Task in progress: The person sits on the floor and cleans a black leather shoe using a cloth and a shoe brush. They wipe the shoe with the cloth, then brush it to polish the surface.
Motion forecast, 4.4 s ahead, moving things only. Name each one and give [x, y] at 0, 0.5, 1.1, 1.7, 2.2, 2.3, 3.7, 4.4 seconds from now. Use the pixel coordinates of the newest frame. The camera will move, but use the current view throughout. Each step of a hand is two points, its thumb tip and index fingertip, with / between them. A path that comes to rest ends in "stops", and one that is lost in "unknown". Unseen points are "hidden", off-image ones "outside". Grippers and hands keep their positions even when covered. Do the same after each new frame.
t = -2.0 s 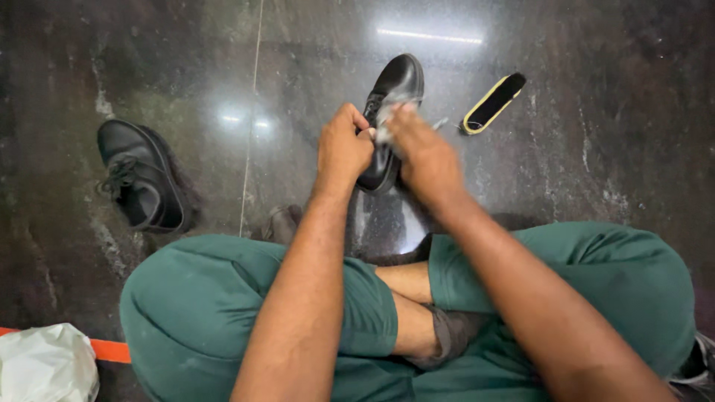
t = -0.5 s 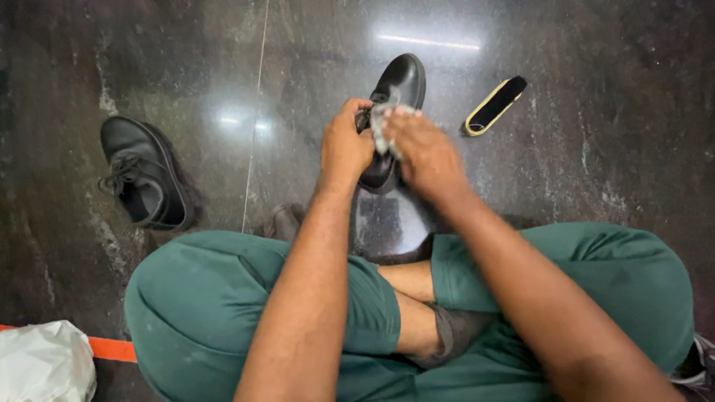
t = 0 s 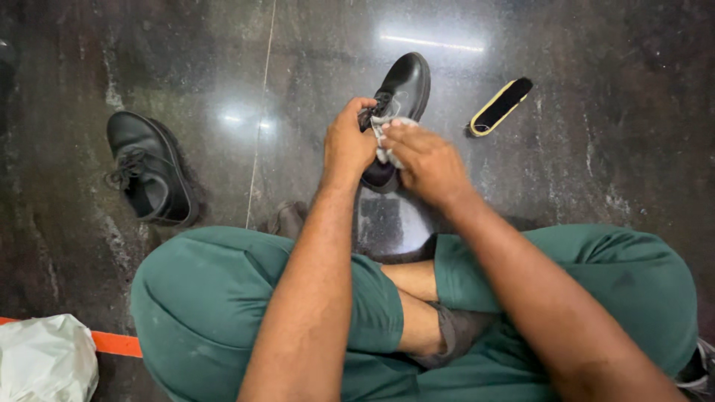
black leather shoe: [393, 118] [393, 117] [381, 119] [392, 117] [398, 116] [401, 116] [398, 103] [393, 109]
grey-white checked cloth: [389, 137] [390, 151] [398, 130] [409, 114] [416, 111] [422, 110] [394, 126] [418, 109]
left hand: [376, 125]/[371, 102] [375, 128]/[372, 104] [392, 156]/[371, 139] [379, 148]/[367, 146] [378, 148]/[372, 139] [378, 148]/[373, 139] [379, 139]/[369, 130] [391, 144]/[389, 141]
right hand: [406, 155]/[384, 135] [401, 169]/[383, 152] [412, 141]/[399, 118] [414, 138]/[408, 111] [415, 127]/[418, 101] [417, 126]/[419, 100] [404, 137]/[401, 119] [425, 122]/[420, 108]

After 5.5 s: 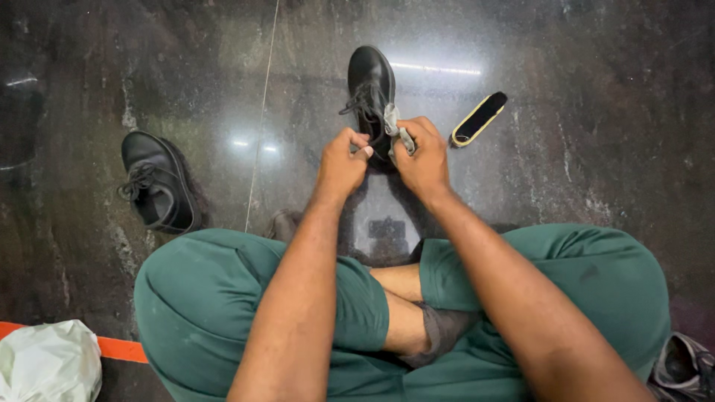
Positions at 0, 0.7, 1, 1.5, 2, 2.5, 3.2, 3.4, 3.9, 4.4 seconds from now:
black leather shoe: [373, 107] [371, 106] [372, 106] [377, 104] [361, 113] [361, 115] [358, 114] stops
grey-white checked cloth: [397, 125] [401, 128] [407, 134] [410, 130] [410, 141] [406, 166] [398, 169] [394, 170] [395, 177] [391, 169]
left hand: [369, 148]/[363, 145] [370, 146]/[363, 144] [372, 145]/[365, 142] [386, 150]/[385, 140] [394, 152]/[388, 145] [391, 145]/[383, 143] [384, 140]/[374, 141] stops
right hand: [404, 139]/[402, 126] [407, 138]/[404, 126] [409, 138]/[407, 128] [410, 132]/[408, 119] [413, 143]/[415, 118] [407, 143]/[407, 130] stops

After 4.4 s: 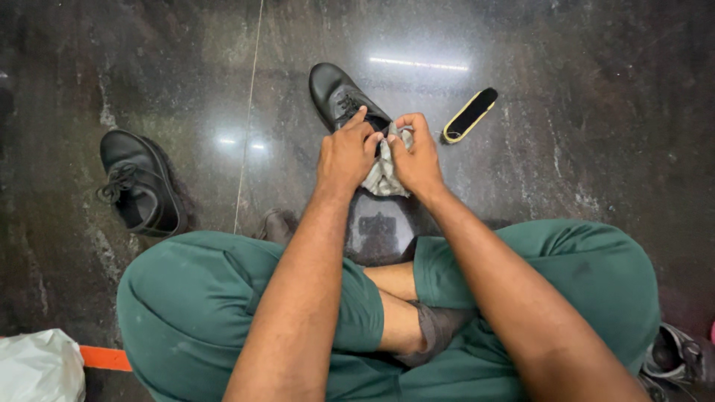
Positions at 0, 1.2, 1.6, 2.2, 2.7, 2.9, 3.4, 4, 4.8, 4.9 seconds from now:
black leather shoe: [349, 111] [343, 121] [340, 120] [340, 128] [341, 133] stops
grey-white checked cloth: [385, 168] [393, 171] [391, 160] [397, 162] [402, 148] [403, 140] [395, 149] [383, 146] [406, 152] [399, 154]
left hand: [379, 136]/[370, 139] [373, 153]/[373, 137] [367, 150]/[373, 140] [374, 145]/[367, 136] [390, 146]/[373, 138] [386, 141]/[369, 142] [379, 138]/[369, 134] [370, 135]/[369, 134] [381, 142]/[372, 132] [376, 150]/[372, 139]
right hand: [396, 140]/[403, 129] [403, 138]/[403, 130] [400, 134]/[404, 123] [409, 140]/[413, 125] [403, 151]/[408, 120] [405, 143]/[410, 121] [402, 144]/[407, 134] [388, 149]/[391, 134] [411, 135]/[417, 129] [410, 138]/[414, 132]

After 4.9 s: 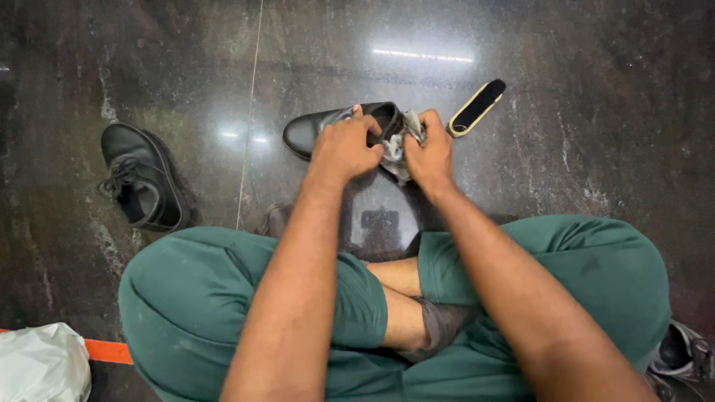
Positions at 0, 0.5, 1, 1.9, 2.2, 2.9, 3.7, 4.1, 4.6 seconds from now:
black leather shoe: [343, 131] [343, 133] [351, 139] [355, 134] [351, 135] [350, 135] [375, 127] [378, 130] [394, 155]
grey-white checked cloth: [401, 147] [390, 144] [381, 154] [370, 155] [386, 150] [386, 153] [413, 121] [394, 126] [412, 123]
left hand: [377, 143]/[374, 132] [369, 126]/[358, 123] [372, 129]/[366, 128] [367, 126]/[368, 126] [369, 125]/[367, 126] [369, 126]/[367, 125] [389, 151]/[398, 144] [366, 148]/[356, 131] [377, 135]/[363, 123]
right hand: [412, 131]/[417, 125] [400, 136]/[407, 128] [392, 144]/[397, 131] [383, 152]/[384, 138] [398, 142]/[401, 129] [402, 143]/[404, 129] [420, 106]/[422, 94] [400, 133]/[395, 110] [427, 123]/[413, 103]

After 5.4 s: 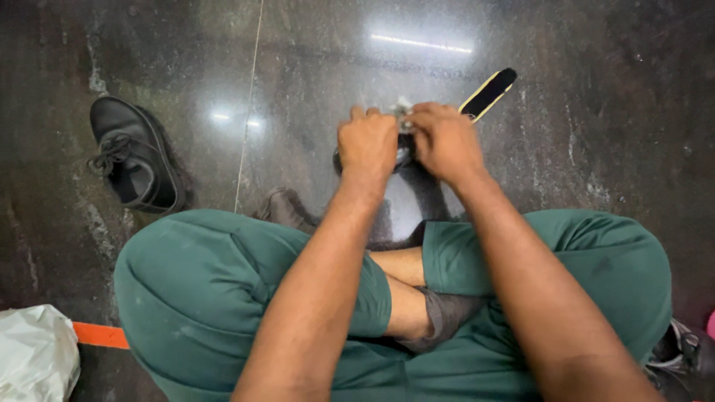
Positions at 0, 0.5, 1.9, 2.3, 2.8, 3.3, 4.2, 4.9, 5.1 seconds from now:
black leather shoe: [393, 145] [390, 147] [381, 137] [380, 137] [378, 138] [379, 136] stops
grey-white checked cloth: [402, 114] [400, 116] [413, 101] [418, 102] [416, 101] [397, 103] [419, 197] stops
yellow shoe brush with black bristles: [487, 96] [487, 96] [487, 96] [487, 96] [487, 96] [487, 96] [488, 88] [442, 99] [432, 95]
left hand: [384, 128]/[383, 131] [390, 133]/[384, 134] [398, 151]/[379, 146] [392, 151]/[377, 145] [398, 150]/[377, 143] [392, 144]/[374, 143] [396, 134]/[367, 122] [379, 142]/[372, 125] [380, 142]/[371, 128]
right hand: [418, 130]/[411, 119] [418, 125]/[411, 108] [427, 114]/[415, 98] [431, 114]/[418, 99] [432, 121]/[418, 103] [422, 131]/[403, 108] [461, 101]/[508, 88] [434, 124]/[450, 78] [428, 107]/[441, 76]

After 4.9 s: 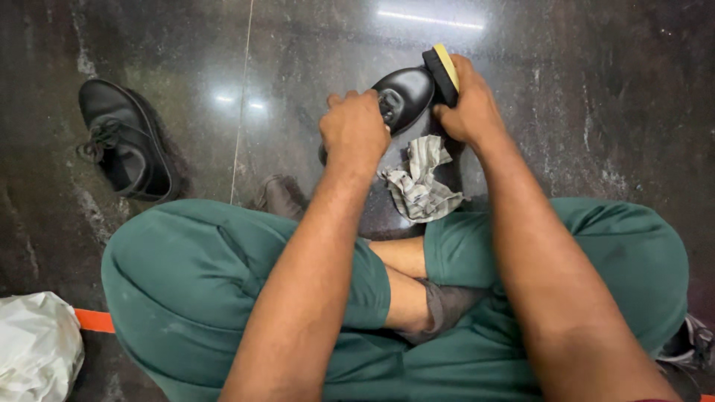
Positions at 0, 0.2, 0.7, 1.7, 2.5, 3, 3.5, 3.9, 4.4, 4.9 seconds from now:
yellow shoe brush with black bristles: [444, 76] [433, 72] [430, 92] [419, 90] [434, 80] [447, 74] [434, 87] [426, 95] [416, 102] [423, 107]
left hand: [376, 123]/[369, 105] [377, 123]/[368, 109] [381, 124]/[367, 110] [383, 124]/[366, 115] [387, 129]/[364, 117] [390, 132]/[366, 117] [390, 135]/[365, 120] [389, 133]/[363, 120] [389, 135]/[362, 123] [386, 137]/[360, 125]
right hand: [436, 104]/[453, 54] [429, 85]/[443, 50] [428, 115]/[443, 81] [415, 118]/[433, 82] [422, 109]/[437, 70] [427, 101]/[446, 65] [414, 116]/[434, 79] [411, 124]/[430, 91] [409, 126]/[422, 87] [406, 130]/[429, 104]

